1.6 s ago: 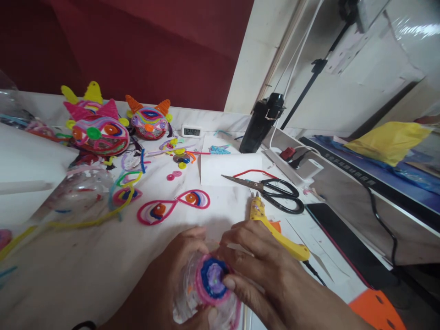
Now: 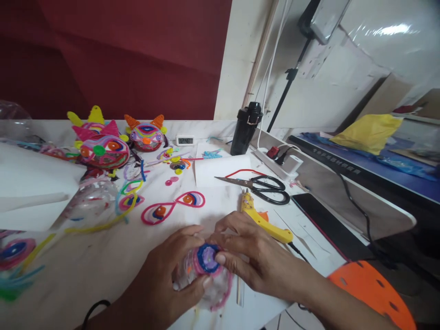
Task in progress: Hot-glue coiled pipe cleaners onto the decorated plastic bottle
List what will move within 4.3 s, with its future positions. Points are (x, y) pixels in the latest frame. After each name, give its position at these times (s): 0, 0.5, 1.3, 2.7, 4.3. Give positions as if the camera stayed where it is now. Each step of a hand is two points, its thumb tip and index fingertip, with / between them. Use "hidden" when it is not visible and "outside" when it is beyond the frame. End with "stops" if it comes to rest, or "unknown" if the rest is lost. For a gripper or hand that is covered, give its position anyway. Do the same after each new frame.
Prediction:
clear plastic bottle top with blue and pink pipe cleaner coils: (203, 270) (203, 269) (207, 270) (207, 273) (172, 275)
left hand: (196, 272)/(206, 249) (196, 273)/(207, 242) (202, 269)/(212, 242) (211, 277)/(211, 246) (172, 277)/(179, 242)
right hand: (215, 257)/(204, 252) (218, 255)/(207, 256) (229, 266)/(217, 246) (225, 285)/(215, 251) (267, 239)/(257, 214)

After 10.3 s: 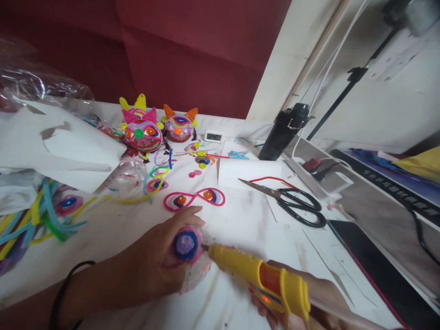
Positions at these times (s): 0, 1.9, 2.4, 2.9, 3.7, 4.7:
yellow hot glue gun: hidden (259, 270) (260, 277) (261, 284) (262, 225) (268, 239)

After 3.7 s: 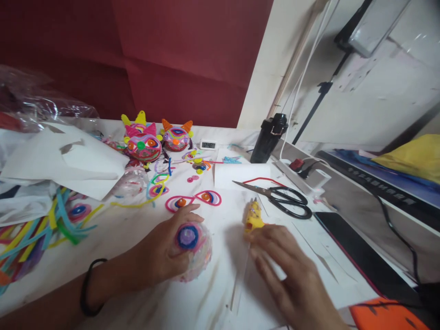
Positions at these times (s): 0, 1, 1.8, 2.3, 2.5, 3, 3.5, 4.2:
yellow hot glue gun: (255, 220) (261, 232) stops
clear plastic bottle top with blue and pink pipe cleaner coils: (191, 247) (188, 249) (189, 249) (190, 249) (190, 248) (189, 249) (188, 246) (195, 236)
left hand: (188, 253)/(196, 212) (187, 253)/(202, 221) (190, 254)/(205, 242) (190, 256)/(205, 241) (188, 256)/(205, 232) (185, 252)/(205, 231) (184, 253)/(199, 222) (193, 237)/(199, 210)
right hand: (255, 251)/(244, 239) (212, 256)/(200, 248) (212, 260)/(200, 249) (207, 255)/(196, 249) (208, 256)/(196, 249) (206, 257)/(196, 254) (200, 248)/(199, 263) (209, 247)/(209, 249)

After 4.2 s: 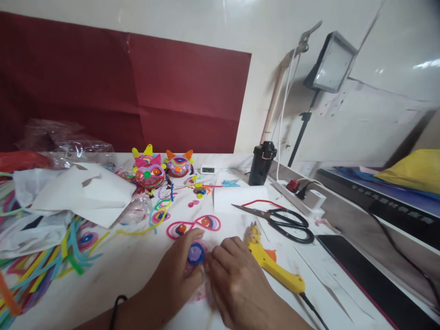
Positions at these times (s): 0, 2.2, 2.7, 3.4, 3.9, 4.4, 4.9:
left hand: (195, 265)/(200, 235) (195, 265)/(202, 248) (194, 269)/(202, 241) (197, 267)/(204, 241) (198, 267)/(206, 243) (198, 266)/(209, 247) (198, 261)/(202, 242)

